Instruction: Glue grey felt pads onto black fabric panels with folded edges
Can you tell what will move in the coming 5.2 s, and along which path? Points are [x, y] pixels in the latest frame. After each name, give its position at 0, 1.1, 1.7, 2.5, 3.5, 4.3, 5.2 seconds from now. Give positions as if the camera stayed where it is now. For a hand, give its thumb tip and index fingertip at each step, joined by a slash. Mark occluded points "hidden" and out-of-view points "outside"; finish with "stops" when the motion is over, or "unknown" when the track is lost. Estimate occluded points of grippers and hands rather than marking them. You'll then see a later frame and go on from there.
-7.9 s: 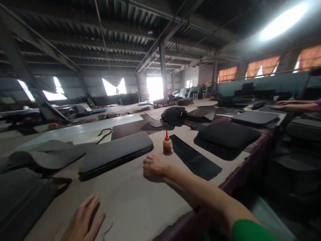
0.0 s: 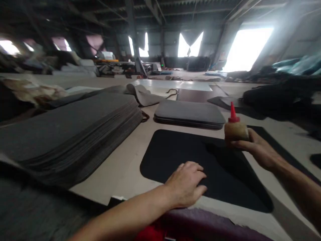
glue bottle with red nozzle: [236, 132] [165, 154] [161, 152] [161, 135] [160, 141] [164, 130] [164, 134]
right hand: [227, 143]/[227, 134] [164, 155]/[165, 141] [159, 151]/[160, 141] [160, 135]/[159, 126] [159, 139]/[158, 132] [163, 129]/[164, 123] [163, 132]/[163, 126]

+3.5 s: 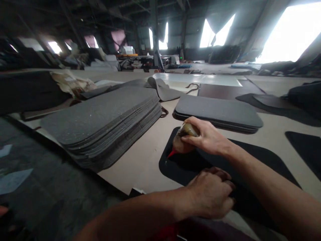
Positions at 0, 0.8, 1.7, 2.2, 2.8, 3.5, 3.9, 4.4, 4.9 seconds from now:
glue bottle with red nozzle: [184, 139] [189, 128] [188, 132] [190, 124] [194, 118] [235, 123] [302, 140] outside outside
left hand: [237, 200]/[235, 189] [238, 201]/[235, 190] [237, 200]/[234, 190] [237, 201]/[235, 190] [238, 201]/[234, 191] [232, 199]/[236, 190] [229, 195]/[237, 189] [229, 194]/[236, 189] [230, 192]/[234, 187]
right hand: [183, 137]/[183, 130] [188, 127]/[189, 120] [188, 130]/[188, 124] [191, 122]/[192, 116] [193, 116]/[195, 110] [236, 120]/[238, 116] [304, 136]/[310, 132] outside outside

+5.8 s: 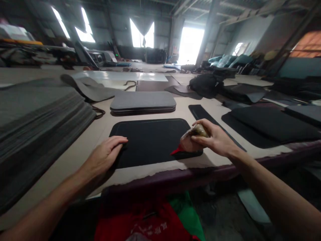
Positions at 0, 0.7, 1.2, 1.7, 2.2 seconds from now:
glue bottle with red nozzle: [193, 139] [148, 140] [125, 141] [123, 138] [144, 139]
left hand: [122, 145]/[128, 143] [97, 151]/[106, 149] [95, 152]/[106, 149] [95, 152]/[106, 149] [96, 155]/[108, 149]
right hand: [193, 138]/[193, 129] [148, 139]/[148, 130] [126, 139]/[127, 130] [123, 138]/[125, 129] [143, 138]/[142, 129]

